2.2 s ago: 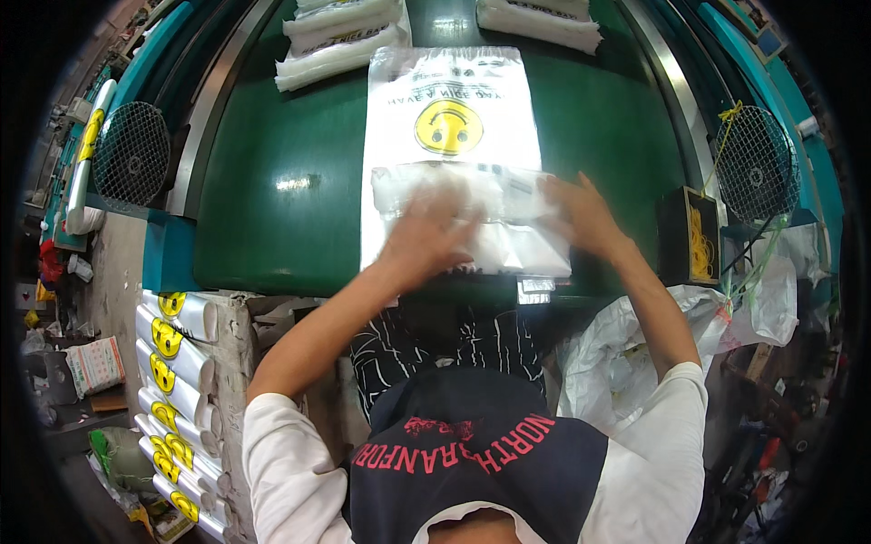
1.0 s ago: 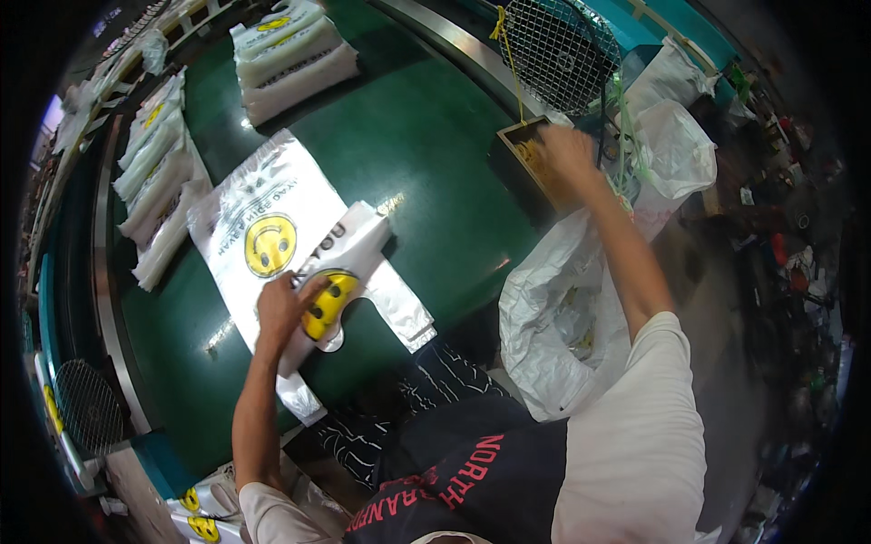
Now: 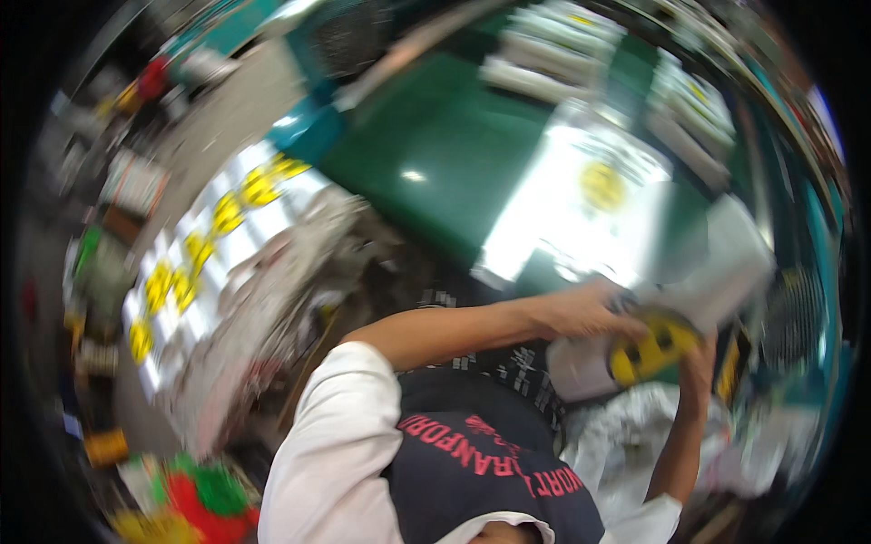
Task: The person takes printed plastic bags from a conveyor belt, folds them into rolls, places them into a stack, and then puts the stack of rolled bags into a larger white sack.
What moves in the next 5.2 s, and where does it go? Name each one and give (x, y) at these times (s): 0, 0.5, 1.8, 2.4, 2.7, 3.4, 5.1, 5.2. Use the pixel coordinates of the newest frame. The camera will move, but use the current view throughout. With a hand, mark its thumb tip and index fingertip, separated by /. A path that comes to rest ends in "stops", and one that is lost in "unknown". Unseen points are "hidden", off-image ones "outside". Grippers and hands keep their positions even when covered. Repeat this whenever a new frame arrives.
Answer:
white smiley-face plastic bag bundle: (660, 333) (332, 199) hidden hidden hidden hidden hidden hidden
white smiley-face plastic bag bundle: (592, 201) (592, 201) (583, 229) (583, 230) (586, 221) (595, 225) (584, 268) (583, 275)
left hand: (640, 338)/(636, 329) (314, 211)/(314, 214) (567, 250)/(561, 254) (568, 271)/(566, 265) (562, 208)/(567, 191) (528, 171)/(551, 191) (576, 292)/(589, 258) (575, 298)/(585, 267)
right hand: (677, 324)/(673, 306) (584, 252)/(579, 218) (640, 337)/(639, 317) (609, 290)/(616, 272) (609, 239)/(619, 245) (629, 277)/(628, 255) (652, 279)/(654, 264) (643, 300)/(645, 282)

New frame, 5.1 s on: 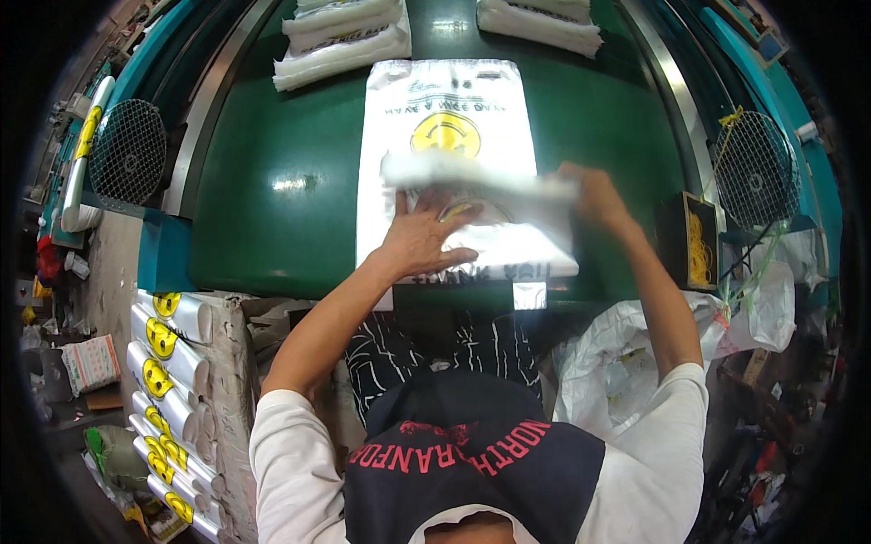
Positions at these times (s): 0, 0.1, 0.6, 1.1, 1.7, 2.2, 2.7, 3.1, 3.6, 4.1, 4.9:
white smiley-face plastic bag bundle: (479, 218) (483, 227) (470, 224) (484, 211) (532, 245) (433, 345) (165, 465) hidden hidden hidden hidden
white smiley-face plastic bag bundle: (445, 136) (445, 136) (445, 136) (445, 136) (445, 136) (445, 136) (451, 158) (452, 183) (449, 191) (451, 192) (448, 158)
left hand: (476, 257)/(476, 211) (478, 264)/(476, 222) (425, 260)/(420, 241) (472, 212)/(452, 180) (527, 270)/(519, 257) (422, 355)/(412, 327) (148, 420)/(146, 426) (351, 306)/(366, 262) (360, 255)/(378, 231) (434, 254)/(443, 223) (464, 227)/(481, 185)
right hand: (560, 196)/(554, 179) (560, 223)/(552, 204) (524, 256)/(525, 223) (672, 191)/(674, 191) (686, 242)/(692, 237) (653, 250)/(576, 202) (493, 236)/(478, 208) (486, 274)/(466, 233) (556, 283)/(535, 257) (524, 259)/(524, 249) (525, 180)/(545, 193)

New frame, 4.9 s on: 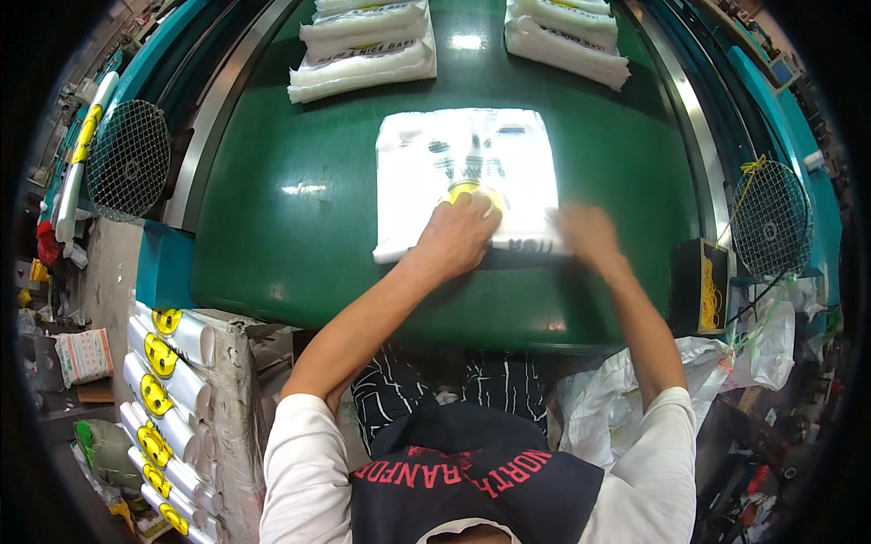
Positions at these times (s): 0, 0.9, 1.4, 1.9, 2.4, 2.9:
white smiley-face plastic bag bundle: (467, 186) (480, 287) (473, 255) (501, 282) (618, 325) (211, 335)
left hand: (482, 262)/(501, 219) (427, 331)/(455, 287) (472, 263)/(456, 220) (511, 303)/(498, 288) (588, 382)/(586, 350) (198, 375)/(207, 366)
right hand: (545, 214)/(563, 227) (524, 336)/(516, 293) (622, 232)/(624, 228) (714, 270)/(718, 269) (648, 309)/(631, 285) (410, 320)/(377, 271)

